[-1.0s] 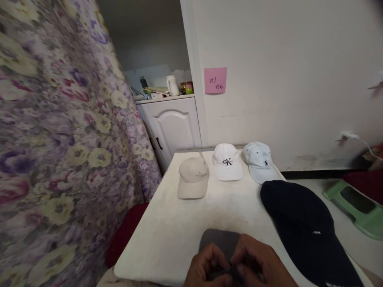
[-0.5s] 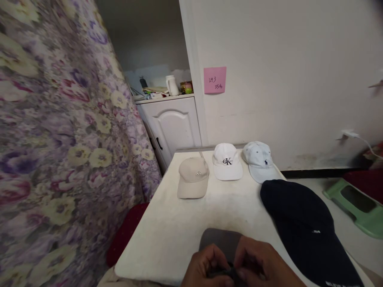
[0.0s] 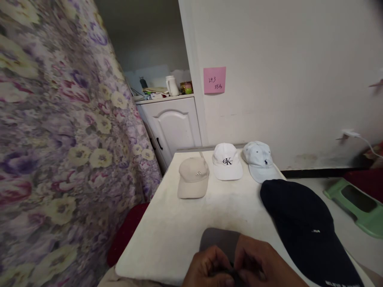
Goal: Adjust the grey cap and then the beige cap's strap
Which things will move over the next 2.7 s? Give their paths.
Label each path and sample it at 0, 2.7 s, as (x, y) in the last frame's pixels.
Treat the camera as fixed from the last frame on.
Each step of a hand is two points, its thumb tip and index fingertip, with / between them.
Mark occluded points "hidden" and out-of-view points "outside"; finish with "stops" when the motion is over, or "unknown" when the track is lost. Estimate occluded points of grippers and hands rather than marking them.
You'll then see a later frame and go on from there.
left hand: (238, 282)/(228, 275) (235, 272)/(229, 271)
right hand: (246, 276)/(240, 273) outside/(232, 257)

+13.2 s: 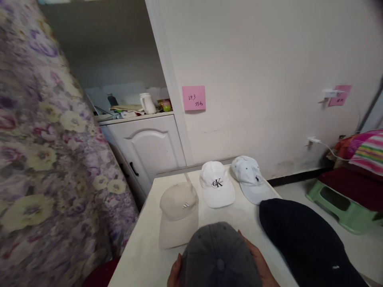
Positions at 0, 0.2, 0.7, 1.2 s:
left hand: (182, 251)/(188, 244) (187, 249)/(190, 243) (181, 253)/(189, 244) (181, 259)/(192, 250)

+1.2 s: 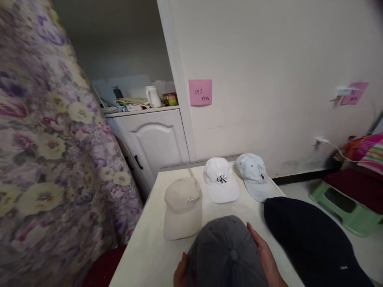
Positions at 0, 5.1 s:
grey baseball cap: (225, 254) (230, 262)
left hand: (186, 250)/(197, 242) (208, 263)/(203, 237)

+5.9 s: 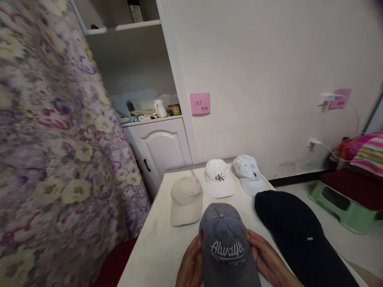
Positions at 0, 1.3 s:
right hand: (246, 235)/(244, 231) (244, 227)/(237, 227)

